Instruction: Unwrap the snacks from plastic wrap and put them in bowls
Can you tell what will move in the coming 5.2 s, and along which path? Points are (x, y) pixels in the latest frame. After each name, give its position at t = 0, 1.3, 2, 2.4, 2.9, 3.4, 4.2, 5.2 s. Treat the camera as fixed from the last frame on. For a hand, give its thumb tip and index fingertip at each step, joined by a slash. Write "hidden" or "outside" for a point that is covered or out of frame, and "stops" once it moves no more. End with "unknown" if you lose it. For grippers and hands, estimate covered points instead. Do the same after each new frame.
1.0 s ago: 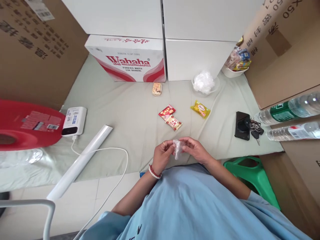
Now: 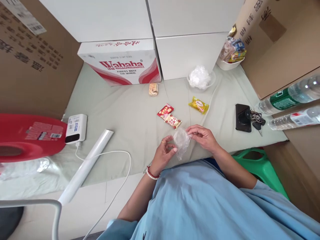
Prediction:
clear plastic wrap: (182, 141) (178, 141) (175, 143) (176, 141) (180, 143) (175, 142) (179, 136) (168, 140)
left hand: (177, 147)/(173, 138) (158, 139)/(158, 140) (162, 148)/(165, 142) (168, 145)/(166, 139) (175, 146)/(171, 141) (177, 147)/(170, 139) (165, 139)/(166, 139) (144, 133)/(141, 131)
right hand: (189, 135)/(188, 135) (196, 135)/(197, 137) (177, 135)/(173, 131) (176, 135)/(171, 136) (180, 140)/(177, 140) (176, 137)/(177, 137) (191, 142)/(185, 142) (182, 176)/(173, 173)

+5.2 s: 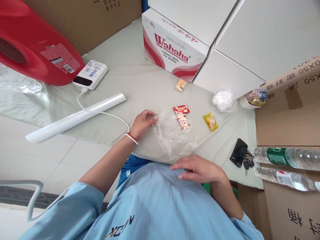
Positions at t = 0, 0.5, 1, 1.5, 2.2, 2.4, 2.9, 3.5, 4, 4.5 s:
clear plastic wrap: (173, 137) (168, 137) (166, 138) (175, 138) (168, 142) (168, 142) (167, 140) (169, 141) stops
yellow snack packet: (210, 121) (210, 121) (210, 121) (210, 121) (176, 140) (174, 138) (173, 134) (163, 136) stops
red and white snack packet: (183, 121) (183, 121) (183, 121) (183, 121) (183, 121) (183, 121) (183, 121) (182, 121) (198, 118) (168, 139)
left hand: (157, 119)/(153, 115) (154, 152)/(158, 155) (153, 136)/(158, 136) (164, 139)/(168, 128) (162, 136)/(167, 127) (162, 137)/(168, 128) (160, 136)/(166, 128) stops
right hand: (178, 177)/(170, 170) (177, 141)/(177, 130) (176, 144)/(176, 134) (208, 131)/(211, 124) (187, 133)/(183, 132) (181, 136)/(180, 129) (179, 141)/(174, 130) (183, 121)/(186, 117) (197, 122)/(201, 122) (172, 145)/(169, 137)

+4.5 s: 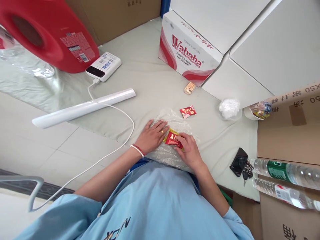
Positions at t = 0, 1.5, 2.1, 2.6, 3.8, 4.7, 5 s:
clear plastic wrap: (173, 143) (181, 136) (176, 134) (177, 132) (177, 138) stops
yellow snack packet: (171, 135) (182, 144) (183, 143) (184, 142) hidden hidden hidden
red and white snack packet: (174, 139) (181, 140) (183, 140) (183, 140) (176, 139) (174, 139) (171, 140)
left hand: (166, 134)/(171, 128) (168, 124)/(166, 125) (169, 148)/(181, 143) (177, 144)/(184, 141) (173, 147)/(180, 147) (174, 135)/(173, 132) (170, 132)/(171, 126)
right hand: (176, 147)/(175, 138) (201, 148)/(199, 150) (200, 143)/(199, 144) (198, 129)/(195, 128) (178, 145)/(172, 143) (178, 142)/(173, 142) (175, 144)/(167, 143)

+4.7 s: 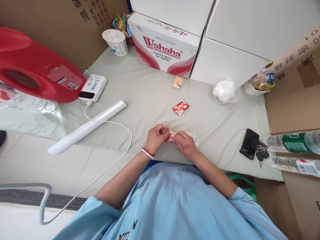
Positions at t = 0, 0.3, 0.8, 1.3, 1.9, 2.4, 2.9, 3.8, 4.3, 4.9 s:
clear plastic wrap: (175, 136) (176, 136) (173, 137) (173, 137) (171, 131) (175, 135) (167, 129) (170, 126) (192, 126) (196, 125)
yellow snack packet: hidden hidden hidden hidden (168, 130) (172, 134) (167, 129) (171, 127) (193, 126) (197, 126)
red and white snack packet: (171, 137) (169, 138) (169, 139) (167, 137) (172, 132) (175, 133) (168, 129) hidden hidden hidden
pink plastic dish: (128, 37) (128, 37) (128, 37) (128, 37) (128, 37) (128, 37) (128, 37) (128, 37) (128, 37) (117, 48)
pile of assorted snack packets: (122, 24) (122, 24) (122, 24) (122, 24) (122, 24) (122, 24) (122, 24) (122, 24) (122, 24) (112, 37)
left hand: (170, 133)/(169, 130) (165, 131)/(165, 125) (154, 138)/(160, 141) (158, 140)/(156, 136) (173, 141)/(178, 133) (172, 142)/(178, 134) (171, 141)/(177, 133) (176, 146)/(178, 134) (151, 106)/(153, 106) (128, 64)/(119, 51)
right hand: (175, 139)/(171, 140) (173, 142)/(165, 143) (174, 142)/(168, 145) (172, 146)/(166, 142) (182, 136)/(178, 131) (187, 135)/(190, 137) (174, 131)/(173, 132) (178, 130)/(176, 130) (189, 129)/(196, 124) (194, 129)/(201, 125)

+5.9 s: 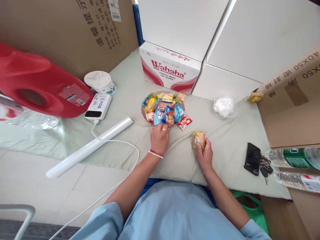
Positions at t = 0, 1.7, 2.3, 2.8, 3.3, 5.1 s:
clear plastic wrap: (199, 140) (210, 139) (195, 139) (183, 139) (185, 138) (185, 138)
yellow snack packet: (199, 140) (210, 139) (195, 139) (183, 139) (185, 138) (185, 138)
pink plastic dish: (163, 112) (186, 142) (190, 154) (190, 150) stops
pile of assorted snack packets: (163, 109) (180, 102) stops
plastic-wrapped yellow snack bundle: (255, 97) (255, 97) (255, 97) (255, 97) (255, 97) (248, 114)
left hand: (167, 128)/(168, 128) (162, 142)/(163, 151) (173, 166)/(173, 172) (160, 160)/(159, 153) (157, 155)/(160, 156) unknown
right hand: (197, 144)/(203, 138) (211, 143)/(209, 138) (199, 142)/(195, 131) (189, 139)/(185, 131) (200, 138)/(195, 134) (245, 119)/(242, 114)

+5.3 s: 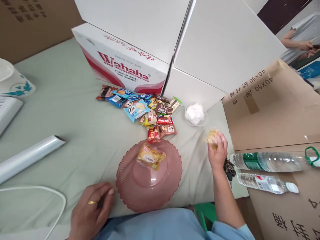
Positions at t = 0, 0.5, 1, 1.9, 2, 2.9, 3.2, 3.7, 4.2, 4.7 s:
clear plastic wrap: (151, 155) (151, 155) (151, 155) (151, 155) (151, 155) (151, 155) (151, 155) (151, 155) (177, 146) (218, 121)
yellow snack packet: (151, 155) (151, 155) (151, 155) (151, 155) (151, 155) (151, 155) (151, 155) (151, 155) (177, 146) (218, 121)
pink plastic dish: (149, 175) (149, 175) (149, 175) (149, 175) (149, 175) (149, 175) (149, 175) (149, 175) (184, 161) (222, 127)
plastic-wrapped yellow snack bundle: (213, 137) (134, 206) (129, 216) (148, 193) (151, 194) (142, 191) (149, 186) (146, 189) (179, 169) (221, 128)
left hand: (111, 191)/(113, 189) (136, 184)/(152, 171) (146, 187)/(149, 169) (156, 197)/(147, 172) (156, 198)/(151, 179) (124, 204)/(132, 193) (139, 204)/(148, 194) (110, 205)/(116, 190) (115, 189)/(118, 181) (114, 189)/(118, 181)
right hand: (211, 142)/(214, 133) (152, 201)/(138, 205) (154, 216)/(141, 226) (157, 195)/(163, 185) (165, 189)/(165, 177) (155, 178)/(145, 176) (159, 168)/(153, 164) (164, 195)/(159, 182) (198, 194)/(191, 193) (219, 138)/(219, 137)

